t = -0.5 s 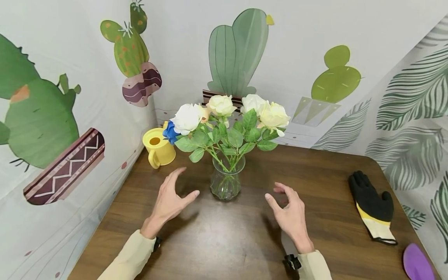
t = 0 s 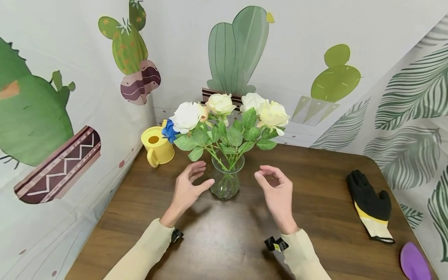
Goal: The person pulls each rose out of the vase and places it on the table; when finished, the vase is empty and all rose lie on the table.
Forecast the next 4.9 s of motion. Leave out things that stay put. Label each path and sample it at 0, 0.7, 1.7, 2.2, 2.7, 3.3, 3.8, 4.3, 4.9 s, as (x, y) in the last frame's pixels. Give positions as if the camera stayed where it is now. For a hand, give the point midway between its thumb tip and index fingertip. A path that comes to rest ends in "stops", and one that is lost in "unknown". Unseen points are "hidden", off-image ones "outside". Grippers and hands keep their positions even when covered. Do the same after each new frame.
pale yellow rose: (258, 132) (257, 132) (261, 132) (272, 130) (286, 128) (313, 127) (343, 124) (363, 131) (343, 153)
left hand: (209, 172) (224, 172) stops
right hand: (258, 171) (244, 150) (246, 147) (253, 142) (263, 138) (285, 132) (311, 131) (336, 140) (336, 162)

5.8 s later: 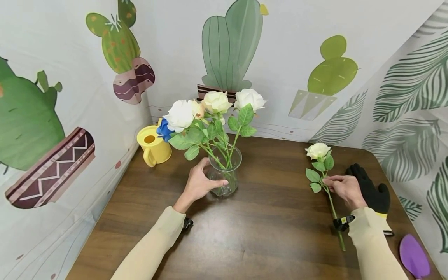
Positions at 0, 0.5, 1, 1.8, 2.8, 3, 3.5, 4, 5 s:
white rose: (242, 121) (242, 121) (242, 121) (242, 121) (242, 121) (242, 121) (242, 120) (243, 121) (264, 114)
right hand: (327, 181) (328, 184) (330, 184) (313, 167) (253, 150) (245, 146) (235, 140) (235, 140) (251, 130)

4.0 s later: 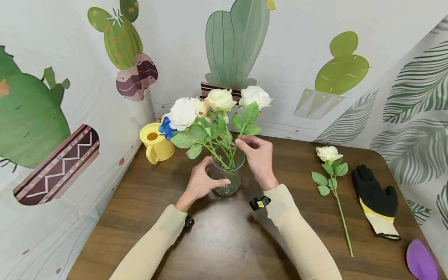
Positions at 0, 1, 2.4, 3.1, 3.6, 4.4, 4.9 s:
white rose: (246, 120) (268, 113) (338, 108) (367, 122) (349, 137) (322, 164) (317, 172)
right hand: (238, 138) (254, 129) (313, 118) (342, 131) (332, 148) (320, 173) (318, 183)

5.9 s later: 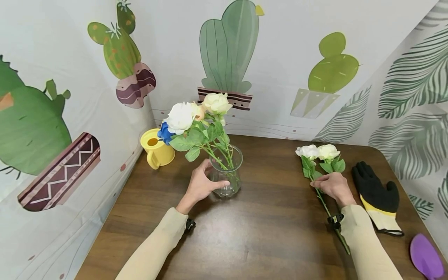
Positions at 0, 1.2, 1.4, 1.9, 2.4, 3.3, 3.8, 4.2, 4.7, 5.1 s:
pale yellow rose: (218, 124) (218, 124) (218, 124) (218, 124) (218, 124) (219, 124) (224, 122) (228, 118) (233, 113) (245, 106)
right hand: (316, 184) (298, 163) (286, 158) (250, 146) (229, 137) (224, 136) (228, 133) (231, 130) (235, 124) (244, 118)

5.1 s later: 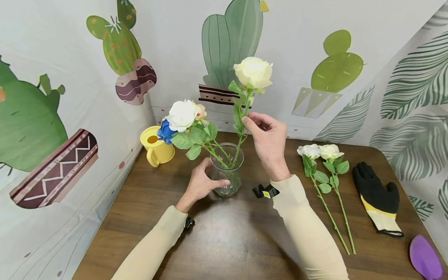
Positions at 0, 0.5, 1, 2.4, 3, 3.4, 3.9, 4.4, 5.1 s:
pale yellow rose: (247, 104) (269, 97) (307, 91) (310, 142) (301, 162) (298, 168) (300, 174) stops
right hand: (246, 117) (266, 107) (302, 98) (310, 143) (302, 163) (300, 168) (301, 172) stops

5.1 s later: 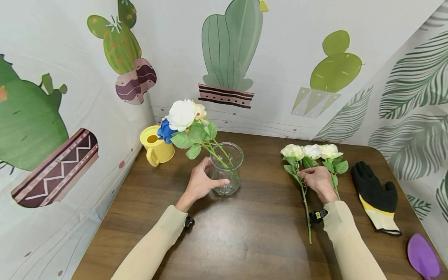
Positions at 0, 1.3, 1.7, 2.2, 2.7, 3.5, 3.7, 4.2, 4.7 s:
peach rose: (204, 121) (204, 121) (204, 121) (204, 121) (204, 121) (206, 120) (207, 119) (210, 118) (214, 116)
right hand: (301, 174) (276, 150) (253, 146) (229, 145) (217, 143) (215, 142) (215, 141) (219, 138) (223, 135)

